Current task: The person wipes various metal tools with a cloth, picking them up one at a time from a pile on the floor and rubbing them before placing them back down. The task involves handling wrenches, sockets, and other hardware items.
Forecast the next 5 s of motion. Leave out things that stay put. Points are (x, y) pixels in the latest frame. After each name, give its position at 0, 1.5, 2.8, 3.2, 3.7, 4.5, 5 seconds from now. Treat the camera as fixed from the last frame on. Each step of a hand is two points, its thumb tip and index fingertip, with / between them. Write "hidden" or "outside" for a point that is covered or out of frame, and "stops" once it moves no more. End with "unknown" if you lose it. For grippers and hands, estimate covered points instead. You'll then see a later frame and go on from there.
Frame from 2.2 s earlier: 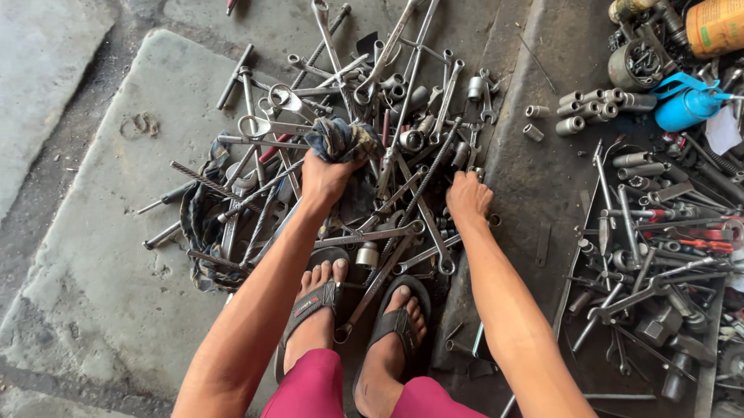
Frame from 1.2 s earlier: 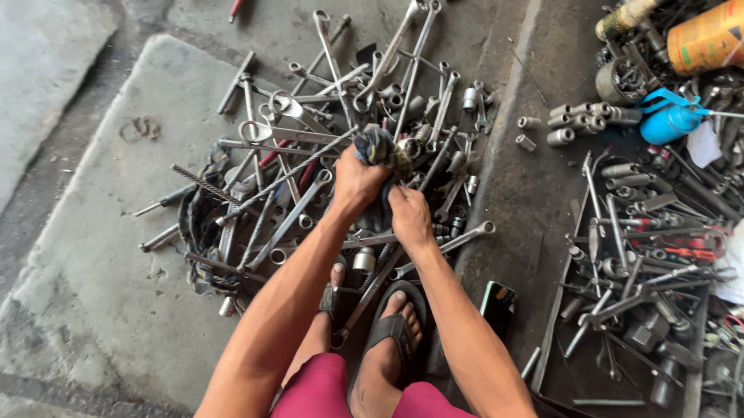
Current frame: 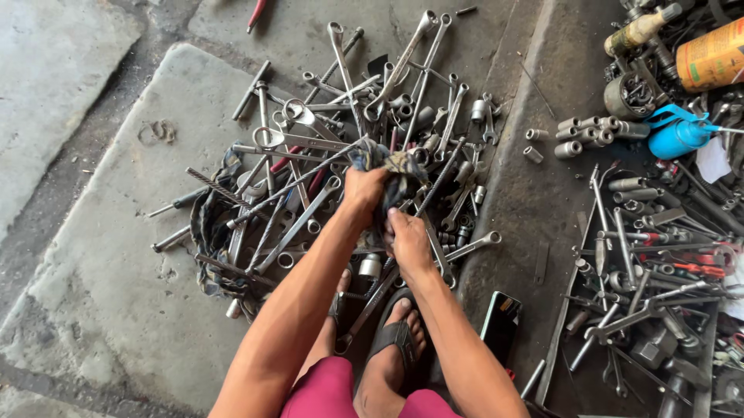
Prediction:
blue and yellow patterned cloth: (392, 168) (386, 178) (377, 167) (362, 160) (358, 160) (387, 160) (394, 186)
slim steel socket tool: hidden (406, 188) (478, 221) (600, 249) hidden hidden hidden
left hand: (389, 166)/(390, 164) (398, 182)/(397, 185) (393, 163)/(374, 173) (376, 153)/(363, 167) (372, 158)/(357, 169) (401, 165)/(395, 160) (395, 189)/(399, 181)
right hand: (393, 208)/(393, 231) (400, 207)/(413, 190) (487, 223)/(486, 226) (602, 260)/(598, 257) (476, 204)/(480, 204) (392, 212)/(396, 227) (395, 215)/(401, 223)

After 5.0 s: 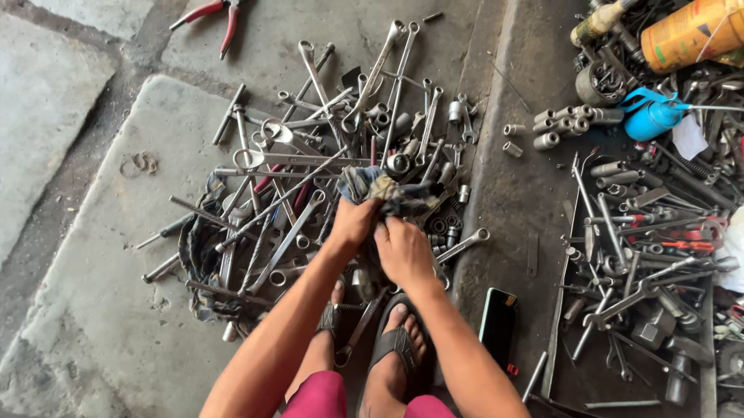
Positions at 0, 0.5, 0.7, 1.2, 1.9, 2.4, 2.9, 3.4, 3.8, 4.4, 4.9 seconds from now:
blue and yellow patterned cloth: (378, 189) (390, 210) (391, 212) (398, 220) (325, 158) (376, 110) (458, 119) (559, 136) (586, 153) (581, 163) (423, 161)
small steel bit: hidden hidden (407, 195) (427, 219) hidden hidden hidden hidden hidden hidden hidden
left hand: (379, 192)/(383, 184) (391, 226)/(398, 209) (391, 231)/(398, 216) (392, 239)/(400, 225) (336, 160)/(336, 155) (384, 88)/(386, 88) (367, 123)/(354, 126) (340, 216)/(342, 218) (345, 217)/(336, 224) (348, 210)/(338, 212) (430, 158)/(419, 157)
right hand: (381, 218)/(387, 225) (405, 192)/(401, 207) (400, 196)/(404, 213) (434, 201)/(445, 229) (514, 222)/(510, 218) (393, 125)/(400, 102) (486, 111)/(481, 101) (627, 132)/(595, 104) (661, 146)/(635, 129) (610, 156)/(576, 141) (447, 146)/(422, 154)

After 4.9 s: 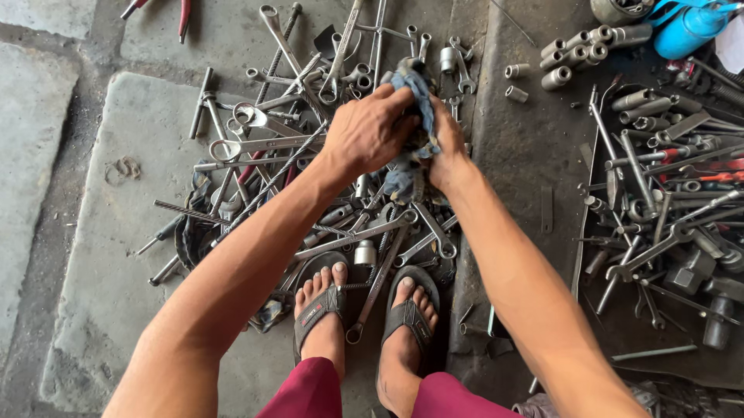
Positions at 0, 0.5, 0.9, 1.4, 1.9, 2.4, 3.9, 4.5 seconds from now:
blue and yellow patterned cloth: (412, 116) (464, 108) (410, 96) (397, 104) (395, 200) (418, 122) (450, 76) (466, 82)
short steel socket: hidden (380, 88) (394, 91) (411, 96) (428, 101) (516, 82) hidden hidden
long T-handle socket wrench: (378, 75) (378, 75) (378, 75) (378, 75) (378, 75) (378, 75) (372, 82) (394, 62)
left hand: (414, 116)/(403, 115) (361, 91)/(367, 122) (403, 107)/(397, 133) (385, 127)/(382, 129) (435, 118)/(413, 144) (406, 99)/(398, 91) (403, 175)/(389, 187) (341, 187)/(332, 186)
right hand: (437, 96)/(410, 107) (495, 83)/(487, 99) (416, 99)/(415, 108) (405, 115)/(403, 145) (405, 159)/(394, 175) (453, 75)/(417, 77) (502, 69)/(460, 56) (518, 72)/(474, 58)

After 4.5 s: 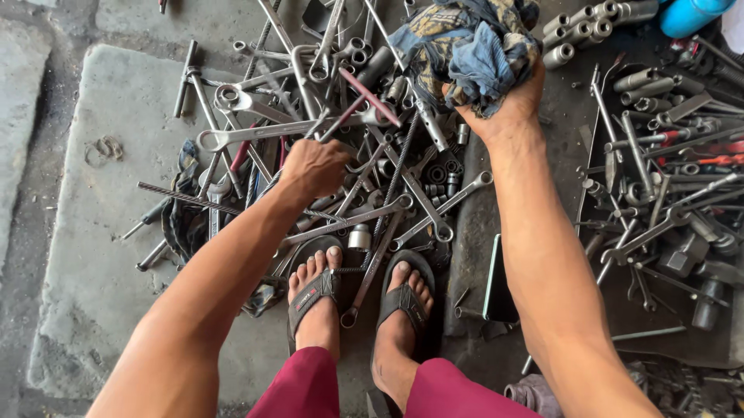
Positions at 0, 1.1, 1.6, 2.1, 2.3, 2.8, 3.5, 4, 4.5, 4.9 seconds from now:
blue and yellow patterned cloth: (471, 52) (454, 57) (457, 56) (461, 55) (463, 58) (466, 61) (455, 66) (470, 71) (467, 73) (467, 76)
long ring wrench: (374, 265) (374, 265) (374, 265) (374, 265) (374, 265) (374, 265) (394, 242) (375, 145) (356, 141) (385, 103)
red-handled T wrench: (369, 96) (283, 76) (303, 101) stops
large combination wrench: (273, 130) (231, 157) (228, 166) stops
L-shaped chrome wrench: (291, 52) (294, 83) stops
left hand: (337, 168)/(327, 167) (338, 161)/(331, 170) (337, 162)/(334, 168) (348, 152)/(346, 155) (357, 153)/(352, 156) (380, 184)/(374, 189) (370, 300)/(365, 281) (344, 100)/(349, 86) (362, 259)/(383, 240) (402, 192)/(418, 181)
right hand: (530, 40)/(481, 24) (507, 41)/(460, 33) (506, 37)/(457, 33) (512, 43)/(470, 37) (513, 46)/(470, 39) (523, 43)/(470, 31) (515, 43)/(464, 37) (532, 39)/(472, 29) (532, 45)/(477, 38) (535, 42)/(481, 36)

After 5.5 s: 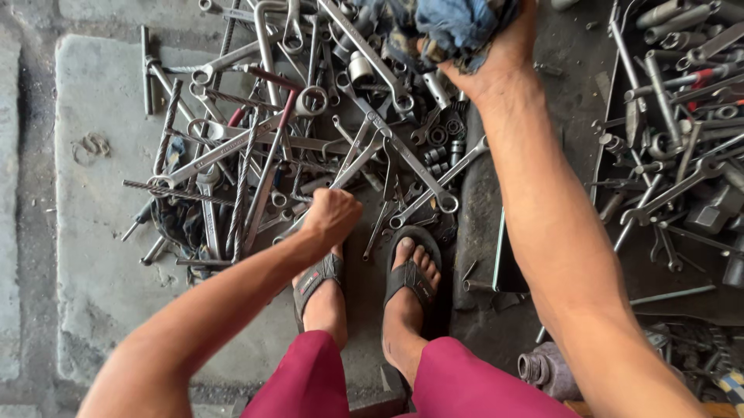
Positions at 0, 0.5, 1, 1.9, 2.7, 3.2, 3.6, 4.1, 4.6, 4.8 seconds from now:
blue and yellow patterned cloth: (448, 26) (405, 46) (403, 40) (415, 10) (391, 0) outside outside (345, 132) (356, 125) (365, 121)
round chrome socket: hidden (359, 69) hidden hidden hidden outside outside outside (353, 66) (415, 57)
left hand: (343, 209)/(336, 216) (369, 102)/(353, 93) (390, 76)/(390, 39) (391, 52)/(402, 24) (375, 30)/outside (360, 5)/outside (378, 44)/(390, 29) (360, 9)/outside (358, 70)/(364, 69) (366, 73)/(373, 67)
right hand: outside (439, 15)/(390, 19) (421, 19)/(395, 28) outside outside outside outside (329, 87)/(340, 87) (373, 71)/(355, 66) (376, 67)/(364, 77)

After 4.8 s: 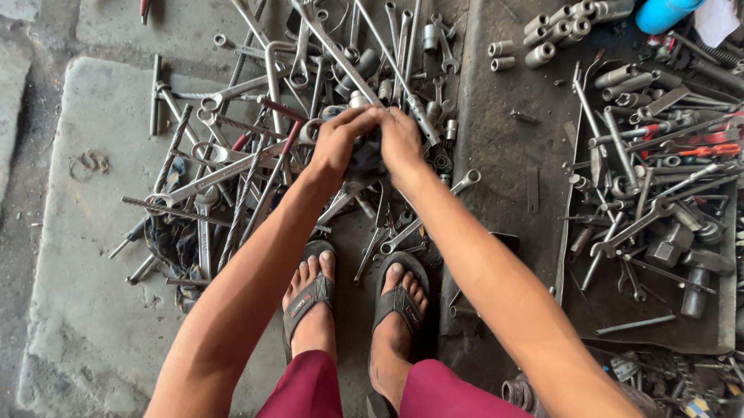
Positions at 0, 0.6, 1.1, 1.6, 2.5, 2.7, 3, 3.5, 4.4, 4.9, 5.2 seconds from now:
blue and yellow patterned cloth: (366, 157) (341, 107) (318, 103) (327, 103) (327, 109) (325, 108) (325, 110) (327, 125) (324, 108) (333, 114) (342, 124)
round chrome socket: (414, 106) (564, 98) hidden hidden hidden hidden hidden hidden hidden hidden hidden
small dark socket: hidden hidden hidden hidden hidden hidden hidden (412, 170) (334, 99) hidden hidden
left hand: (372, 116)/(377, 111) (329, 86)/(328, 74) (312, 80)/(312, 66) (315, 79)/(315, 61) (314, 87)/(312, 74) (317, 88)/(316, 76) (315, 93)/(314, 80) (314, 102)/(317, 91) (292, 58)/(315, 85) (312, 64)/(318, 83) (324, 76)/(327, 86)
right hand: (379, 112)/(368, 119) (560, 93)/(546, 98) (509, 141)/(516, 114) (475, 158)/(472, 147) (432, 172)/(449, 160) (418, 182)/(436, 159) (420, 175)/(433, 159) (406, 176)/(417, 162) (335, 98)/(323, 91) (331, 97)/(331, 105) (342, 97)/(344, 109)

